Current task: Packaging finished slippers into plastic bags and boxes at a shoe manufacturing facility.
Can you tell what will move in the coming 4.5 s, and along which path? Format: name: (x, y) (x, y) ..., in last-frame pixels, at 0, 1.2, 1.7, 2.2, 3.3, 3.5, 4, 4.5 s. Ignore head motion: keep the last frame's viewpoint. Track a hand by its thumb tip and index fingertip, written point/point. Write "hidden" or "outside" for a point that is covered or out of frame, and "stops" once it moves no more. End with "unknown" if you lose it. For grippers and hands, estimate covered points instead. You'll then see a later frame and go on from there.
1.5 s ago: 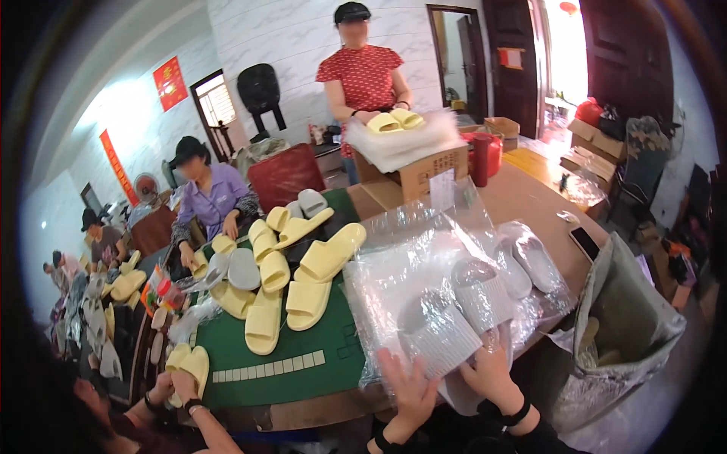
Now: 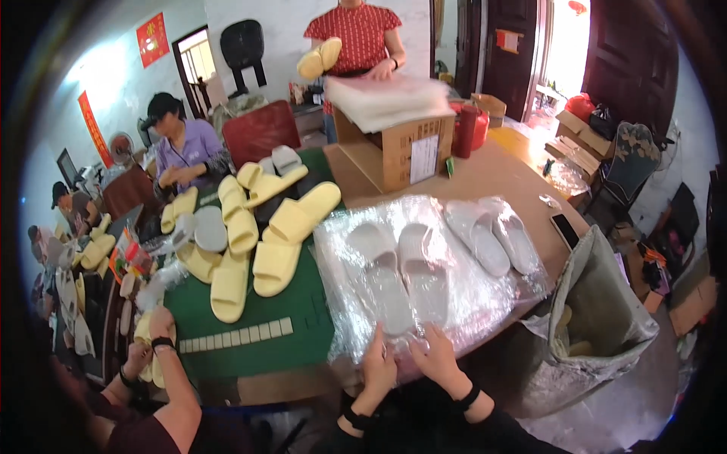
pair of grey slippers: (400, 276) (405, 290) (430, 282) (494, 233) stops
clear plastic bag: (398, 272) (403, 284) (428, 279) (494, 235) stops
left hand: (387, 343)/(376, 318) (406, 357)/(405, 340) (426, 378)/(421, 357) (421, 366)/(416, 340) outside outside outside outside
right hand: (414, 339)/(419, 328) (443, 335)/(410, 342) (445, 321)/(452, 303) (508, 269)/(502, 264) (389, 354)/(390, 330) (388, 358)/(389, 334) (390, 356)/(391, 333) (394, 351)/(394, 328)

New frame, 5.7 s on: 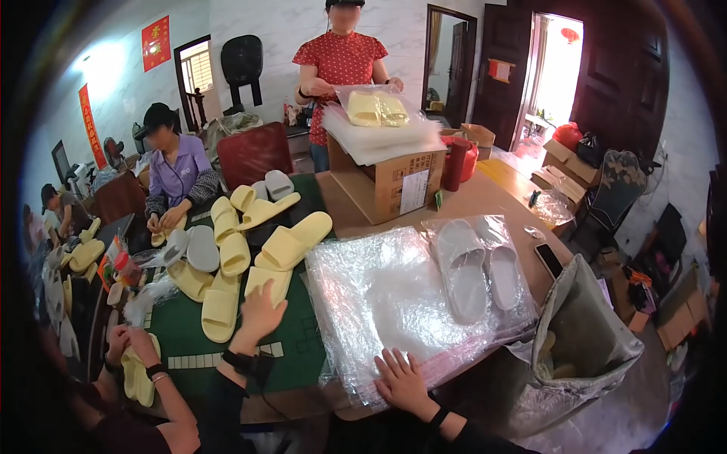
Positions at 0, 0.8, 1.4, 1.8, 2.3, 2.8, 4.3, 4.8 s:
pair of yellow slippers: (242, 300) (244, 296) (248, 293) (246, 290) (230, 258) (371, 220) (397, 338) (399, 325)
left hand: (287, 305)/(272, 279) (280, 300)/(262, 274) (288, 306)/(260, 265) (280, 286)/(250, 269) (233, 271)/(206, 244) (380, 292)/(319, 198) (413, 380)/(395, 350) (389, 371)/(372, 351)

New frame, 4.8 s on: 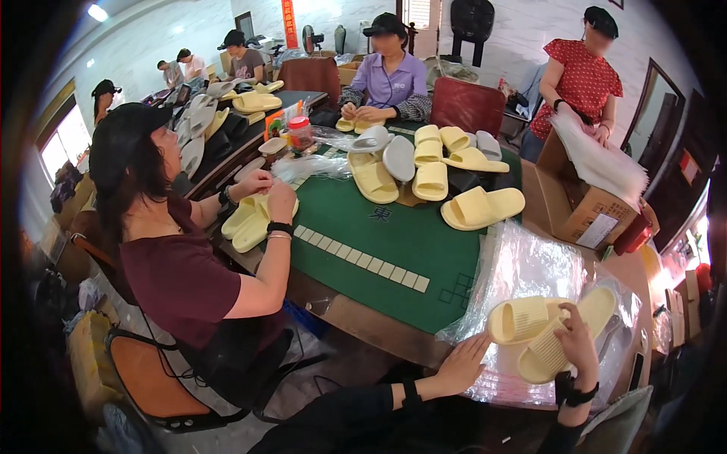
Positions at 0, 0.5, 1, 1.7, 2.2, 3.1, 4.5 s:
pair of yellow slippers: (548, 329) (543, 315) (537, 309) (538, 316) (527, 337) (528, 319) (521, 330)
left hand: (486, 363)/(489, 337) (486, 368)/(498, 349) (483, 370)/(495, 351) (480, 370)/(492, 351) (480, 371)/(491, 350) (478, 370)/(489, 352) (466, 372)/(482, 354)
right hand: (558, 333)/(563, 309) (569, 319)/(553, 298) (525, 319)/(535, 296) (552, 311)/(560, 299) (549, 321)/(557, 309) (544, 331)/(540, 317) (511, 382)/(511, 371)

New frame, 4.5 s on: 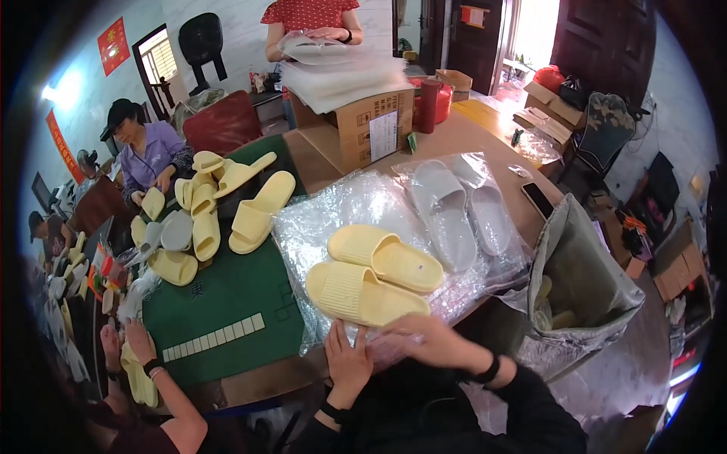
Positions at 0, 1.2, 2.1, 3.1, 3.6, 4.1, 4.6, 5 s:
green snack packet: (411, 143) (427, 145) (419, 146) (411, 143) (401, 139) (354, 286) (362, 308) (348, 283)
left hand: (369, 347)/(364, 324) (384, 355)/(374, 338) (384, 357)/(372, 340) (379, 343)/(370, 326) (337, 339)/(334, 321) (328, 322)/(313, 281) (347, 339)/(344, 328) (332, 322)/(312, 281)
right hand: (393, 339)/(384, 330) (425, 155)/(427, 156) (411, 153)/(417, 153) (437, 122)/(438, 129) (411, 138)/(400, 137) (376, 310)/(336, 293) (406, 346)/(372, 337) (373, 300)/(351, 278)

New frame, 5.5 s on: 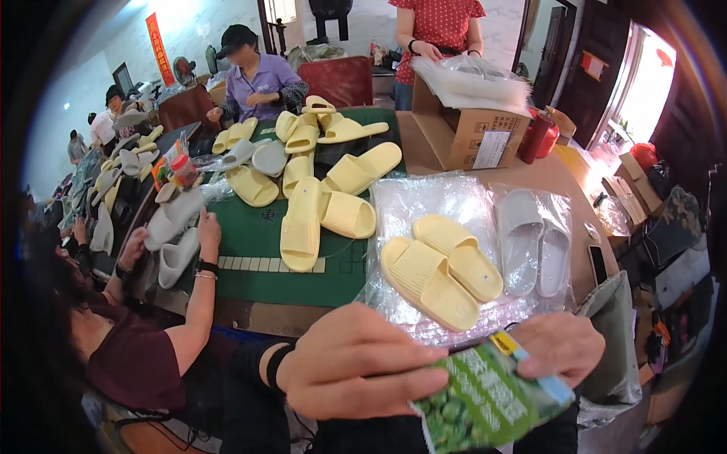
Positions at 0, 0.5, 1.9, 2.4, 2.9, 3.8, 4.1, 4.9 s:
green snack packet: (491, 397) (504, 419) (462, 327) (541, 154) hidden hidden (524, 172) (518, 169)
left hand: (432, 392)/(441, 368) (409, 452)/outside (411, 331)/(414, 313) (405, 317)/(398, 292) (401, 334)/(393, 306) (405, 331)/(394, 306) (405, 328)/(394, 305) (414, 328)/(416, 316)
right hand: (521, 385)/(516, 372) outside/(544, 450) (485, 336)/(497, 322) (543, 153)/(547, 162) (539, 164)/(542, 172) (523, 167)/(522, 170) (523, 153)/(526, 155) (454, 284)/(450, 278)

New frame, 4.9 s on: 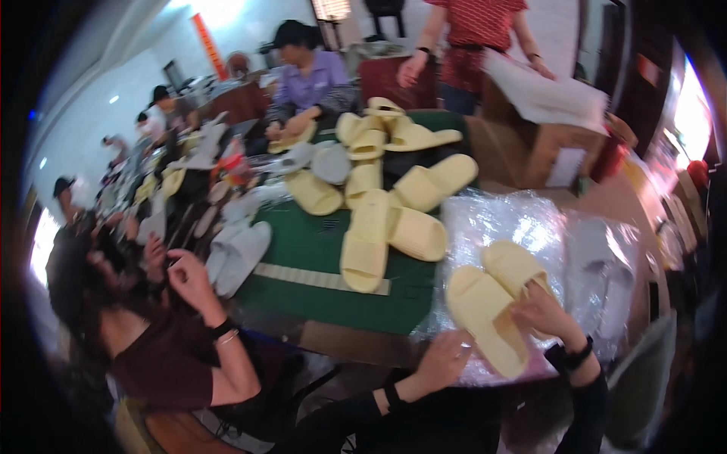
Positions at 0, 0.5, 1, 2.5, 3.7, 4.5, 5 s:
pair of yellow slippers: (502, 304) (514, 288) (503, 389) (507, 349) (504, 285) (500, 283) (507, 279)
left hand: (465, 356)/(468, 345) (476, 359)/(487, 339) (479, 352)/(488, 320) (487, 356)/(501, 346) (475, 348)/(460, 313) (471, 339)/(461, 315) (470, 338)/(464, 317)
right hand: (512, 315)/(508, 308) (524, 319)/(524, 295) (529, 428)/(520, 392) (509, 371)/(521, 345) (492, 291)/(517, 275) (491, 350)/(510, 316) (509, 337)/(533, 313)

